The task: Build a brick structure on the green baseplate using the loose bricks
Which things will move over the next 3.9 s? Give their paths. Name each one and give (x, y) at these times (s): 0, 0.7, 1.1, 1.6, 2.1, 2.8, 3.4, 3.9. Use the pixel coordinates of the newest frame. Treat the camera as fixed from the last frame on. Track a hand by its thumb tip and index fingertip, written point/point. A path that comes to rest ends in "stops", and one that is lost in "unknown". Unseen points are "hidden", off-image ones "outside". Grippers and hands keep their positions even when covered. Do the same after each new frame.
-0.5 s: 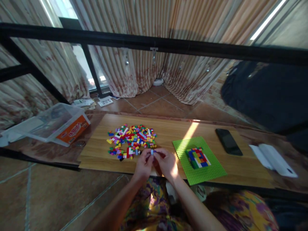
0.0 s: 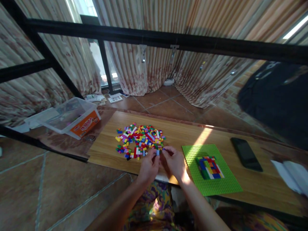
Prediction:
long light blue brick: (158, 153) (157, 155) (157, 154) (154, 153) (151, 153) (153, 154) stops
long pale pink brick: hidden hidden hidden (159, 139) (156, 152) (157, 154) stops
left hand: (159, 157)/(160, 153) (159, 159)/(158, 155) (159, 158)/(159, 155) (156, 157)/(156, 152) (155, 153)/(155, 153) (157, 156)/(156, 159) stops
right hand: (164, 151)/(162, 149) (159, 135)/(158, 133) (161, 135)/(161, 133) (161, 137)/(160, 135) (158, 155)/(156, 152) (161, 154)/(159, 156) (163, 152)/(161, 151) (161, 153)/(159, 150)

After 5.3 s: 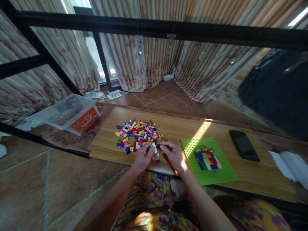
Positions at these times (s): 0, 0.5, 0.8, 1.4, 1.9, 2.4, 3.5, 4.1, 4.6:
long light blue brick: (150, 148) (151, 147) (152, 149) (161, 152) (159, 151) (158, 152) (161, 161) stops
long pale pink brick: (155, 148) (158, 146) (204, 147) (227, 155) (226, 154) (225, 154) (221, 152) stops
left hand: (155, 147)/(155, 149) (156, 148)/(156, 150) (157, 150)/(156, 151) (166, 155)/(164, 156) (164, 153)/(162, 153) (163, 153)/(162, 150) (164, 162)/(167, 162) (164, 162)/(167, 160) (164, 161)/(167, 159)
right hand: (161, 146)/(159, 145) (158, 149)/(155, 149) (194, 151)/(191, 149) (220, 157)/(216, 157) (217, 154)/(213, 156) (215, 153)/(212, 155) (163, 147)/(160, 147) (212, 154)/(209, 153) (217, 152)/(215, 152)

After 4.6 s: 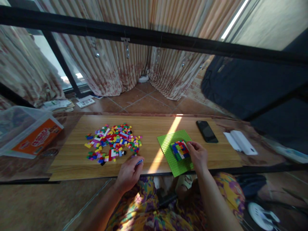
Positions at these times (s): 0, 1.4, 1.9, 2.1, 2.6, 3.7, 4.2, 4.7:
green baseplate with brick structure: (180, 151) (180, 151) (179, 148) (178, 142) stops
right hand: (187, 143)/(186, 143) (184, 142)/(183, 143) (172, 148)/(180, 139) (172, 142)/(181, 135) (142, 138)/(140, 136) (190, 138)/(189, 137) (186, 136)/(186, 135) (185, 136)/(186, 134)

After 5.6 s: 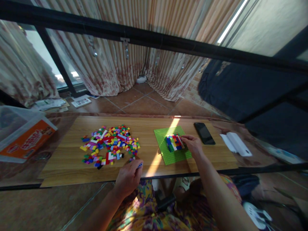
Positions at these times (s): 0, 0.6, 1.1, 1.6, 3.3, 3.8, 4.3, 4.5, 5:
right hand: (181, 138)/(181, 138) (181, 137)/(179, 138) (152, 146)/(148, 145) (139, 148)/(136, 149) (156, 156)/(153, 156) (165, 153)/(162, 154) (182, 152)/(179, 151) (195, 148)/(192, 146) (189, 138)/(186, 138)

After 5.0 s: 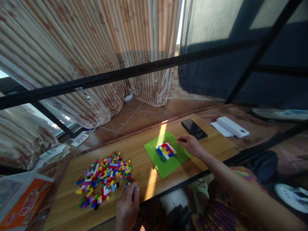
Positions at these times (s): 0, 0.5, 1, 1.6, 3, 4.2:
long light blue brick: (135, 189) (135, 188) (136, 188) (136, 188) (122, 179) (122, 179)
left hand: (137, 190)/(138, 184) (138, 189)/(138, 184) (139, 189)/(138, 184) (138, 189)/(138, 184) (114, 181)/(113, 174) (99, 183)/(100, 180)
right hand: (177, 142)/(176, 144) (172, 146)/(170, 148) (172, 146)/(169, 146) (171, 145)/(169, 145) (167, 156)/(166, 145) (166, 156)/(166, 145)

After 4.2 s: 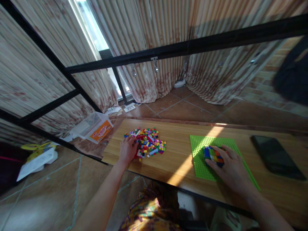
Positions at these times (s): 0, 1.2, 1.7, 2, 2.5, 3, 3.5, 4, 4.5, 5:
small blue brick cluster: hidden (197, 158) (198, 160) (182, 157) (180, 157) (180, 157) (180, 158) (180, 158) (181, 158) (182, 160)
small pale brick: hidden hidden hidden (240, 152) (230, 156) (231, 155) (230, 154) (230, 154) hidden hidden
left hand: (138, 143)/(138, 141) (202, 163)/(199, 157) (201, 161)/(200, 159) (185, 157)/(183, 155) (181, 159)/(181, 155) (179, 159)/(180, 156) (180, 159)/(180, 156) (179, 159)/(181, 155) (181, 161)/(181, 158) (183, 162)/(185, 157)
right hand: (208, 159)/(212, 148) (202, 160)/(197, 158) (204, 162)/(198, 162) (242, 154)/(235, 154) (232, 158)/(228, 158) (231, 156)/(229, 156) (229, 152)/(227, 155) (231, 152)/(229, 154) (187, 164)/(184, 161) (185, 163)/(182, 164)

